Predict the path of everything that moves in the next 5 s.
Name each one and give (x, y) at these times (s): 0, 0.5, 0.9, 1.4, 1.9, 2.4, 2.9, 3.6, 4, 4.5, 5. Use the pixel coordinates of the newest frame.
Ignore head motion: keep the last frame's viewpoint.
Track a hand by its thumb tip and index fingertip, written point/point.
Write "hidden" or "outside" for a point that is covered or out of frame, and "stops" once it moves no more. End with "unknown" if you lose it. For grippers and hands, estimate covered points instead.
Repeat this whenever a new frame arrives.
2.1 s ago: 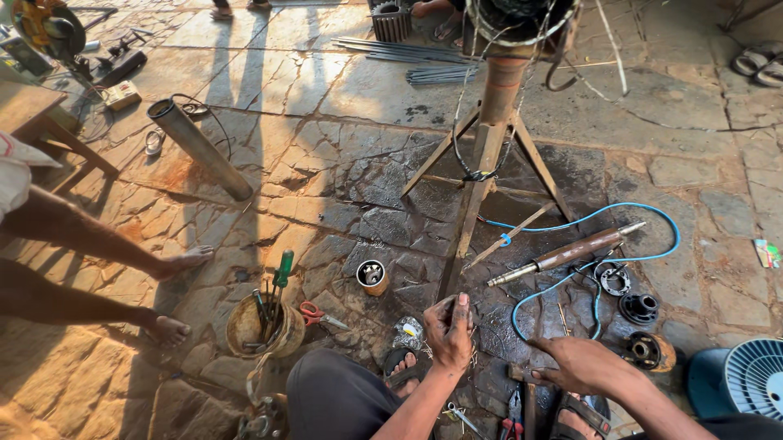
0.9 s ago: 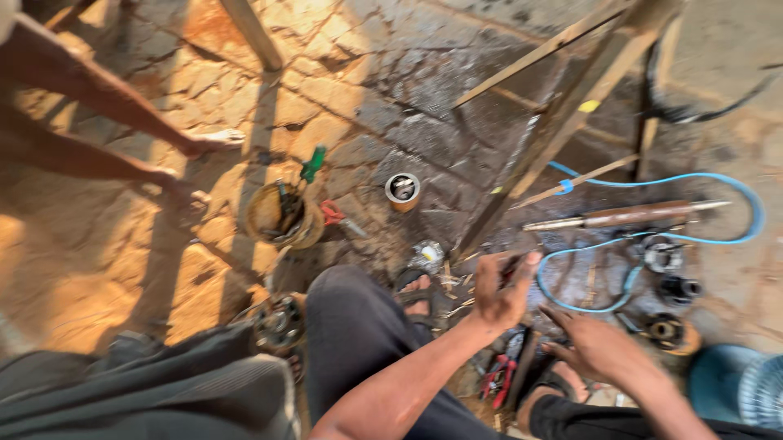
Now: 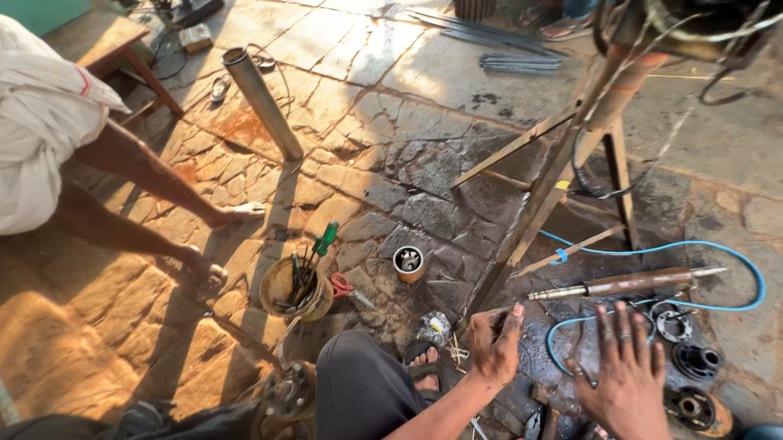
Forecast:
right hand: (568, 361)/(605, 304) (561, 358)/(593, 298) (562, 356)/(593, 297) (566, 345)/(608, 296) (568, 347)/(615, 294) (565, 347)/(609, 298) (568, 352)/(614, 301) (570, 346)/(618, 301) (547, 408)/(545, 365) (549, 413)/(546, 372) (557, 418)/(555, 380)

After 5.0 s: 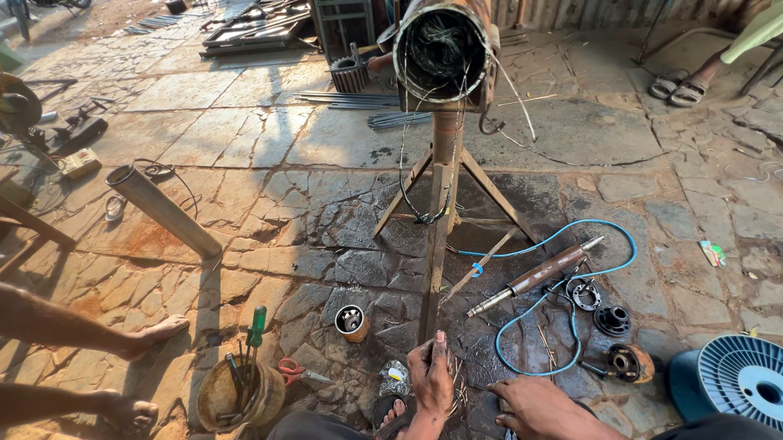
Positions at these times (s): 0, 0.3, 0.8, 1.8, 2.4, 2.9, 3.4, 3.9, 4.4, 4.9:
red-handled pliers: (495, 439) (495, 439) (495, 439) (495, 439) (495, 439) (495, 439) (495, 439) (495, 439) (495, 439) (469, 438)
red-handled screwdriver: (429, 354) (430, 357) (435, 358) (430, 356) (206, 342) (183, 373) (213, 365) (241, 358) stops
left hand: (437, 334)/(441, 368) (438, 332)/(440, 368) (444, 332)/(449, 368) (438, 331)/(443, 367) (155, 327)/(180, 337) (154, 325)/(164, 336) (265, 263)/(255, 274) (427, 310)/(419, 294) (413, 315)/(401, 315) (431, 330)/(418, 321)
right hand: (503, 424)/(494, 388) (503, 424)/(493, 387) (505, 425)/(496, 390) (501, 419)/(494, 386) (496, 427)/(486, 387) outside/(493, 401) (495, 415)/(489, 386) (525, 413)/(529, 391) (476, 436)/(491, 429) outside

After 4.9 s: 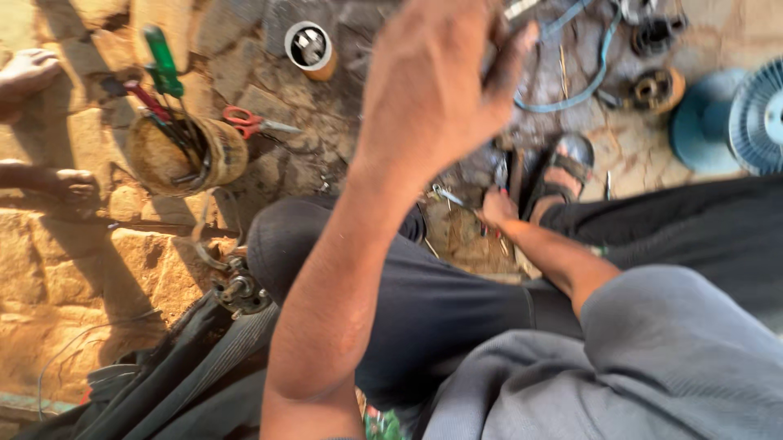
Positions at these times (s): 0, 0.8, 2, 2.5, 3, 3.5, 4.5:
red-handled pliers: (499, 186) (465, 197) hidden hidden hidden (490, 212) (202, 162)
small steel wrench: (450, 197) (442, 199) hidden hidden hidden (477, 228) hidden
left hand: (525, 38)/(499, 18) (496, 37)/(478, 20) (542, 52)/(531, 4) (491, 48)/outside (486, 26)/outside (491, 36)/outside (534, 56)/(512, 14)
right hand: (478, 211)/(494, 193) (471, 209)/(469, 197) (466, 207)/(467, 189) (461, 201)/(459, 184) (467, 200)/(464, 189) (465, 199)/(465, 189) (260, 128)/(261, 144)

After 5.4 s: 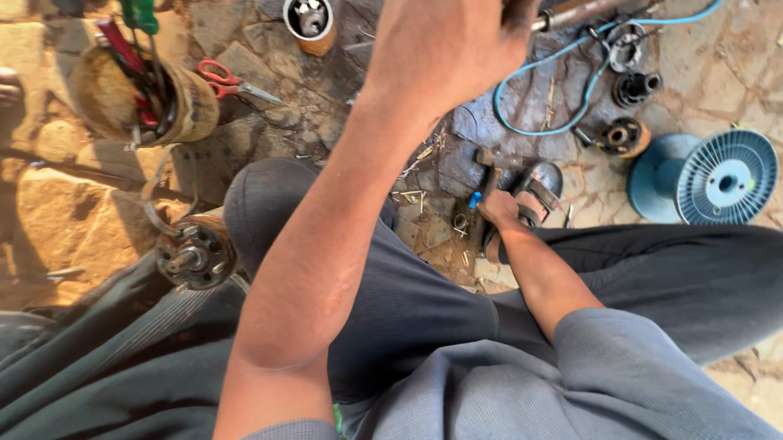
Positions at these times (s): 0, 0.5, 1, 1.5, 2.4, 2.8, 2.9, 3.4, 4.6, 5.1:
wooden-handled hammer: (488, 189) (391, 150) (262, 98) (241, 106) stops
bunch of thin wire scraps: hidden hidden hidden hidden hidden hidden hidden hidden (418, 196) (517, 63)
left hand: outside (587, 58)/outside (591, 64)/(576, 26) (556, 14)/outside outside (564, 1)/outside outside outside outside (547, 26)/outside
right hand: (479, 204)/(490, 203) (461, 155)/(465, 166) (286, 135)/(297, 132) (449, 175)/(447, 169) (429, 203)/(421, 188) (427, 189)/(422, 176) (428, 189)/(421, 173) (424, 196)/(414, 169) (423, 181)/(411, 163) (527, 82)/(525, 63)

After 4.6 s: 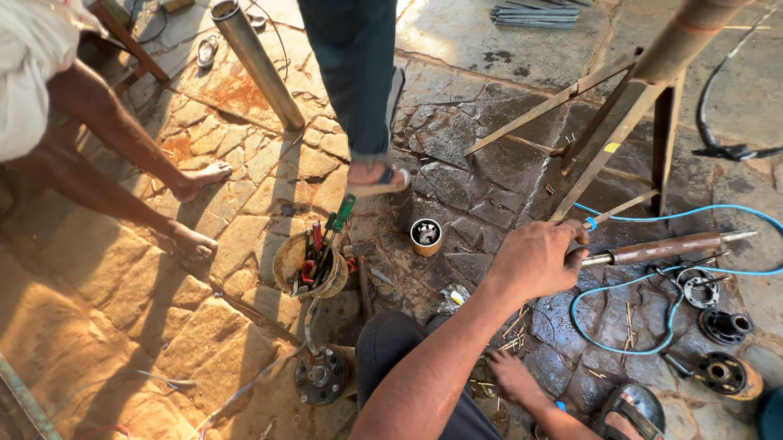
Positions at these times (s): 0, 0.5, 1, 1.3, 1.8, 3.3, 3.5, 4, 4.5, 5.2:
bunch of thin wire scraps: (487, 387) (570, 287) (621, 288) (668, 289) (661, 294) (630, 341) (631, 335) (621, 319) (623, 306) (618, 309)
left hand: (584, 254)/(580, 242) (576, 265)/(570, 250) (621, 323)/(606, 308) (622, 324)/(608, 314) (626, 319)/(610, 308) (582, 355)/(583, 340) (587, 356)/(582, 338) (602, 325)/(599, 326) (598, 326)/(605, 293) (585, 270)/(585, 297)
right hand: (493, 373)/(484, 353) (579, 301)/(576, 288) (669, 292)/(676, 286) (689, 305)/(696, 289) (682, 304)/(686, 293) (647, 354)/(637, 319) (638, 350)/(640, 319) (644, 338)/(650, 325) (657, 326)/(660, 319) (681, 335)/(675, 320)

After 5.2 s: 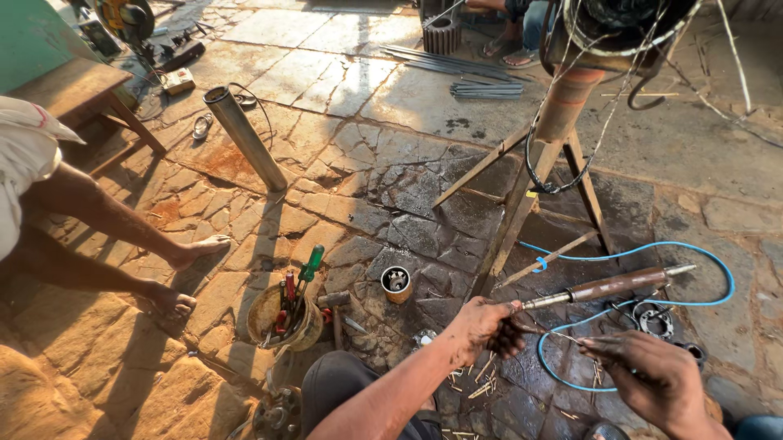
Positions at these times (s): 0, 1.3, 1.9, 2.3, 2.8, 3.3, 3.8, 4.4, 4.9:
bunch of thin wire scraps: (551, 334) (564, 329) (561, 321) (563, 316) (545, 313) (548, 320) (555, 328) (575, 302) (582, 320)
left hand: (519, 299)/(523, 325) (528, 296)/(523, 318) (529, 308)/(534, 304) (531, 315)/(533, 299) (498, 279)/(500, 294) (516, 288)/(509, 293) (519, 296)/(521, 309) (539, 323)/(529, 284) (533, 319)/(528, 321)
right hand: (605, 354)/(597, 340) (617, 345)/(616, 334) (623, 343)/(615, 326) (625, 333)/(612, 334) (608, 347)/(600, 329) (602, 347)/(595, 347) (613, 358)/(611, 342) (646, 327)/(633, 329) (640, 332)/(631, 340)

